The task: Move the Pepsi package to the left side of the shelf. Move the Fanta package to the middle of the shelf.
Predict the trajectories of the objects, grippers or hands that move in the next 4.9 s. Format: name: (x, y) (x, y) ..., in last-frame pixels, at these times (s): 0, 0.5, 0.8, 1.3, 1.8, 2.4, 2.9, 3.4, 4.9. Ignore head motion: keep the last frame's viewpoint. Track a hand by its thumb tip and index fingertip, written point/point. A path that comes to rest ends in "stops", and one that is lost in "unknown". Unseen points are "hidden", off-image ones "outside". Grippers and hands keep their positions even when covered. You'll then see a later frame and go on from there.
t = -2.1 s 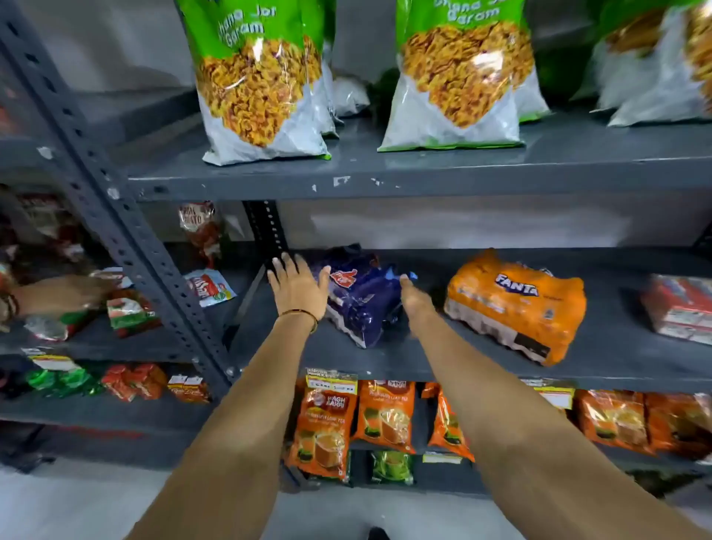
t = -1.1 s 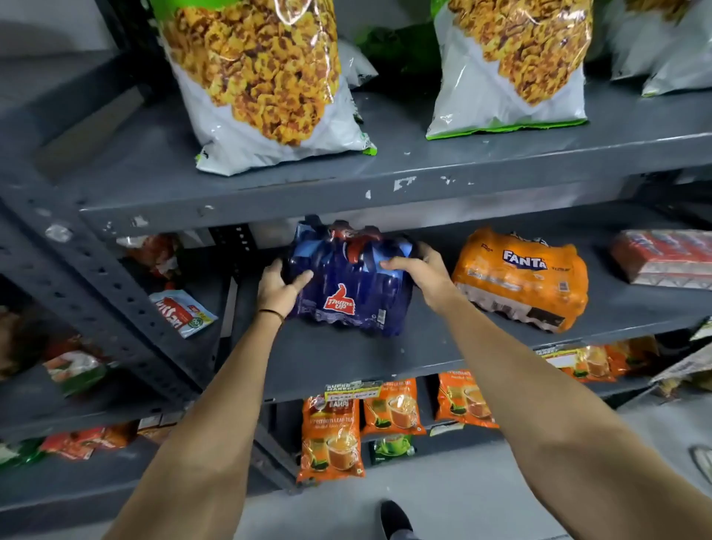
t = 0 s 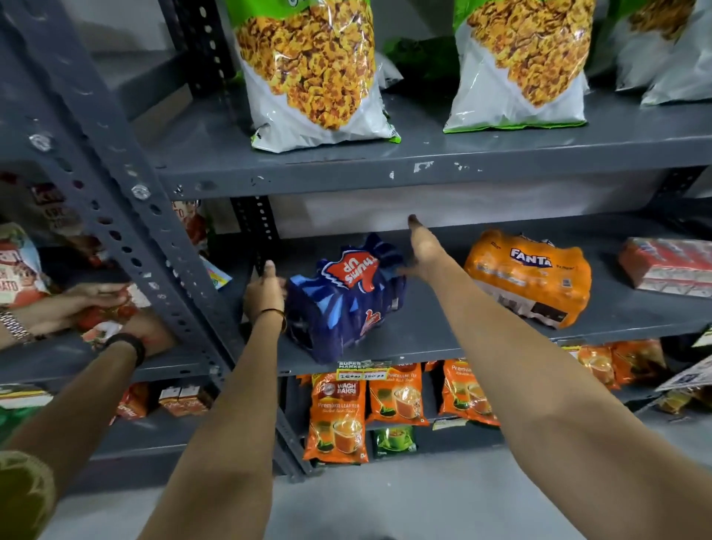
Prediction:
blue Thums Up bottle pack: (347, 296) (369, 297) (368, 298) (348, 305) (353, 300) (354, 305) stops
left hand: (270, 261)/(290, 285) (310, 292)/(345, 318) (296, 282)/(315, 300) (293, 261)/(318, 280) (288, 287)/(309, 300) (294, 300)/(303, 312) (303, 243)/(284, 239) (491, 211)/(467, 223) (483, 226)/(483, 241)
right hand: (405, 215)/(408, 236) (328, 272)/(363, 256) (348, 287)/(363, 256) (340, 295)/(348, 224) (394, 259)/(411, 262) (398, 276)/(396, 287) (473, 247)/(480, 258) (594, 244)/(591, 266) (620, 241)/(573, 263)

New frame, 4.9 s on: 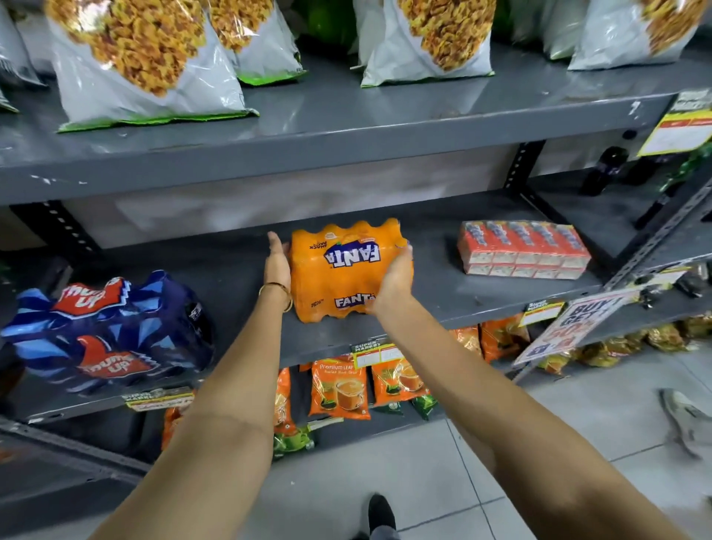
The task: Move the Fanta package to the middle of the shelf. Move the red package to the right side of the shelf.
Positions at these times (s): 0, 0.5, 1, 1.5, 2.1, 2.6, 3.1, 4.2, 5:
orange Fanta bottle pack: (347, 268) (354, 273) (395, 267) (389, 265) (374, 264) (379, 278) stops
red Maaza juice carton pack: (523, 249) (523, 249) (523, 249) (523, 249) (523, 249) (523, 249) (523, 249) (494, 257) (489, 251)
left hand: (271, 228)/(295, 241) (294, 264)/(307, 278) (340, 250)/(351, 271) (340, 214)/(334, 242) (323, 239)/(345, 252) (327, 251)/(339, 272) (336, 251)/(296, 265) (477, 207)/(496, 236) (472, 205)/(465, 220)
right hand: (407, 237)/(385, 259) (408, 224)/(387, 237) (427, 241)/(449, 244) (425, 232)/(430, 229) (428, 232)/(409, 247) (429, 248)/(414, 261) (456, 245)/(451, 253) (580, 202)/(556, 229) (597, 209)/(566, 229)

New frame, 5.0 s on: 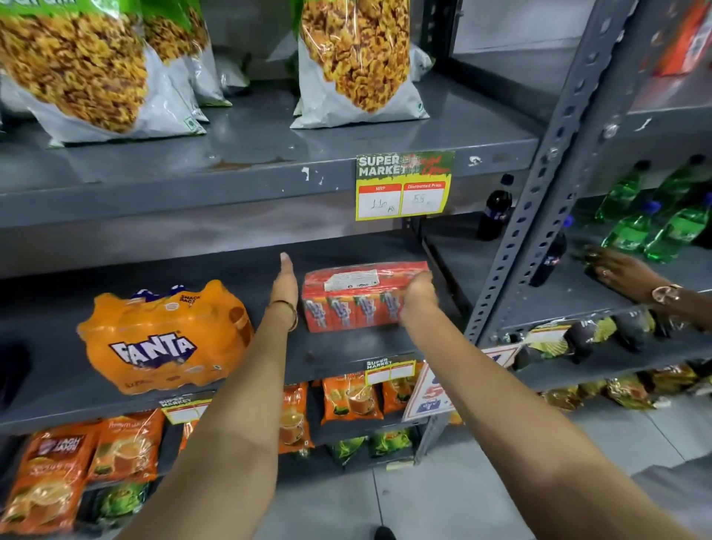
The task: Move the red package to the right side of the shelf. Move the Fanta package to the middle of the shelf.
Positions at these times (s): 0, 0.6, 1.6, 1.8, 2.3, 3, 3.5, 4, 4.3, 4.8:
red Maaza juice carton pack: (363, 296) (358, 299) (365, 293) (365, 287) (374, 296) (380, 314) (381, 316) (408, 310) stops
left hand: (284, 256)/(300, 268) (303, 278)/(333, 307) (303, 254)/(321, 273) (315, 266)/(320, 281) (321, 283)/(322, 302) (324, 305)/(324, 322) (326, 310)/(325, 328) (252, 292)/(234, 270) (92, 323)/(61, 320) (84, 318)/(112, 329)
right hand: (421, 263)/(406, 282) (392, 260)/(376, 274) (396, 298)/(375, 267) (401, 281)/(412, 248) (418, 275)/(425, 280) (435, 298)/(436, 302) (437, 304)/(439, 307) (329, 296)/(355, 274) (201, 320)/(237, 306) (184, 303)/(225, 292)

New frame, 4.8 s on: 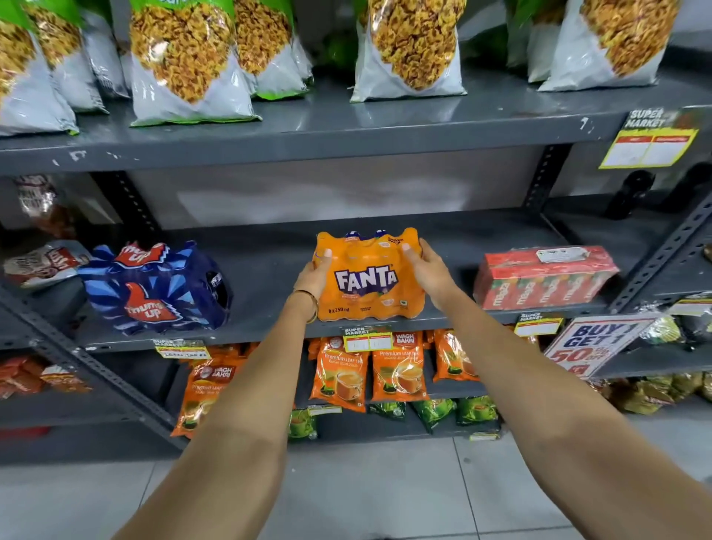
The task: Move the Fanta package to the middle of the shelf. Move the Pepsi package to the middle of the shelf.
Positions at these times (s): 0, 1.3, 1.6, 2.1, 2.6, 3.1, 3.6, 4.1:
blue Thums Up bottle pack: (156, 287) (156, 287) (156, 287) (156, 287) (168, 288) (180, 285) stops
orange Fanta bottle pack: (368, 275) (366, 275) (370, 275) (395, 274) stops
left hand: (328, 246)/(325, 263) (325, 247)/(323, 261) (327, 248)/(318, 258) (172, 251)/(157, 230) (101, 263)/(116, 277) (116, 264)/(128, 273) (116, 267)/(128, 275) (110, 270)/(123, 277)
right hand: (405, 240)/(419, 238) (403, 241)/(413, 238) (406, 244)/(429, 243) (256, 258)/(287, 241) (161, 262)/(205, 252) (189, 258)/(208, 256) (189, 260)/(205, 259) (189, 264)/(207, 260)

